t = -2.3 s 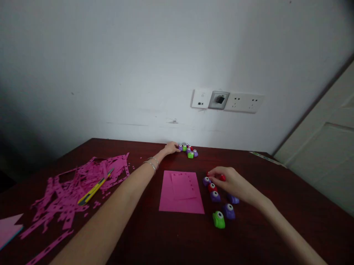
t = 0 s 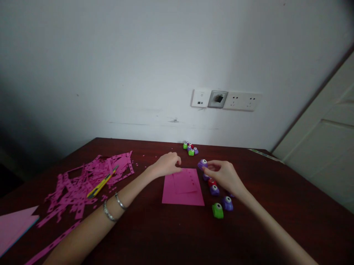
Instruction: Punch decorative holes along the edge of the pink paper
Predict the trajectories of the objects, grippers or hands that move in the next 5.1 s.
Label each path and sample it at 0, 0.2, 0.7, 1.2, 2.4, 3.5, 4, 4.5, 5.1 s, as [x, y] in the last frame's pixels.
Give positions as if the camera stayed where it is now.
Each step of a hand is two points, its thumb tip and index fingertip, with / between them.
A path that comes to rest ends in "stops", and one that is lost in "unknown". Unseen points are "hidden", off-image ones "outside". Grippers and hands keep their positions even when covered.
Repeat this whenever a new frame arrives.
purple craft punch: [202, 165] [206, 164] [205, 170] [205, 171] [199, 175] [195, 179] [193, 184] [192, 187] [192, 188]
small pink paper with punched holes: [185, 182] [185, 181] [185, 181] [181, 169] [184, 170] [184, 172] [184, 176] [183, 180] [183, 181]
left hand: [183, 170]/[181, 167] [178, 174]/[174, 169] [177, 176]/[174, 173] [175, 159]/[175, 160] [177, 161]/[177, 161] [177, 164]/[177, 164] [176, 167]/[178, 168] [178, 171]/[176, 172] [182, 177]/[174, 173]
right hand: [203, 168]/[202, 167] [208, 168]/[206, 167] [208, 174]/[207, 174] [207, 174]/[206, 173] [201, 179]/[203, 179] [199, 182]/[196, 181] [198, 187]/[193, 185] [197, 190]/[193, 188] [198, 191]/[194, 189]

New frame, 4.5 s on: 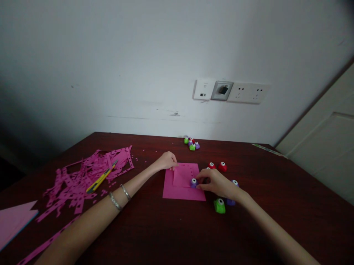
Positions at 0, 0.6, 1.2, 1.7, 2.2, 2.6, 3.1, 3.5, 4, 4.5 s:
left hand: [179, 166]/[176, 167] [182, 172]/[175, 168] [188, 161]/[179, 166] [193, 169]/[182, 176] [198, 173]/[186, 184] [201, 181]/[189, 187] [199, 181]/[189, 187] [187, 170]/[185, 169] [187, 182]/[185, 179] [186, 183]/[185, 179]
right hand: [199, 185]/[194, 183] [199, 186]/[195, 184] [196, 175]/[201, 179] [192, 181]/[202, 187] [192, 181]/[201, 187] [194, 184]/[198, 186] [196, 184]/[197, 188] [192, 181]/[203, 188] [199, 188]/[194, 181] [201, 186]/[198, 183]

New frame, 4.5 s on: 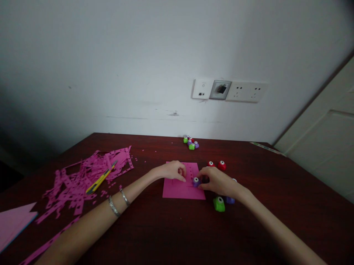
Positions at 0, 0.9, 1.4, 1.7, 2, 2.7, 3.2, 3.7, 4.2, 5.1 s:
purple craft punch: [196, 182] [221, 170] stops
purple craft punch: [196, 145] [196, 145] [196, 145] [196, 145] [196, 145] [196, 145] [196, 145] [196, 144] [196, 143] [210, 147]
small pink paper with punched holes: [183, 177] [183, 176] [183, 176] [183, 176] [183, 176] [183, 176] [183, 175] [183, 175] [183, 175] [180, 168]
left hand: [186, 182]/[184, 178] [185, 182]/[184, 179] [185, 181]/[184, 178] [179, 163]/[178, 164] [180, 161]/[180, 162] [177, 159]/[180, 161] [179, 164]/[181, 165] [181, 165]/[182, 166] [187, 165]/[186, 164] [174, 158]/[174, 162]
right hand: [200, 185]/[197, 182] [223, 174]/[226, 173] [223, 175]/[223, 172] [223, 169]/[223, 168] [221, 163]/[220, 165] [200, 148]/[199, 148] [196, 147]/[198, 147] [194, 146]/[197, 148] [194, 148]/[197, 148] [210, 151]/[211, 150]

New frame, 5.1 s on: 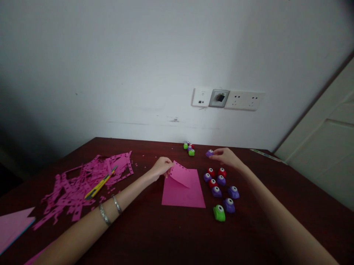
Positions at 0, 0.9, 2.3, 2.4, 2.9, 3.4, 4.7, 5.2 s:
purple craft punch: [210, 154] [204, 165] [202, 167] [202, 167] [200, 168] [198, 170] [195, 178] [195, 178]
small pink paper with punched holes: [180, 174] [182, 181] [186, 175] [186, 175] [186, 175] [185, 176] [184, 183] [184, 183]
left hand: [174, 164]/[174, 168] [175, 174]/[172, 172] [178, 168]/[176, 171] [178, 168]/[176, 171] [177, 169]/[176, 171] [176, 169]/[175, 171] [176, 175]/[175, 177] [179, 178]/[175, 171]
right hand: [210, 157]/[211, 157] [207, 170]/[205, 168] [203, 171]/[203, 170] [202, 172]/[203, 171] [201, 173]/[201, 172] [201, 175]/[199, 172] [198, 182]/[196, 179] [198, 183]/[195, 178]

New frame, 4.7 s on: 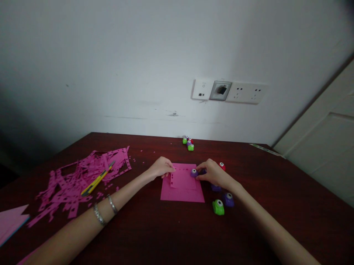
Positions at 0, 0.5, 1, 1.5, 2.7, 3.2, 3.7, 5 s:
purple craft punch: [194, 173] [194, 173] [194, 174] [194, 173] [194, 173] [194, 173] [199, 173] [233, 175]
left hand: [175, 170]/[174, 172] [178, 174]/[173, 166] [186, 159]/[182, 167] [199, 171]/[188, 173] [191, 174]/[184, 171] [183, 186]/[181, 176] stops
right hand: [197, 177]/[195, 174] [197, 178]/[195, 173] [195, 166]/[200, 170] [197, 171]/[203, 172] [194, 170]/[201, 168] [197, 176]/[196, 173] [201, 176]/[202, 172] [243, 164]/[242, 166]

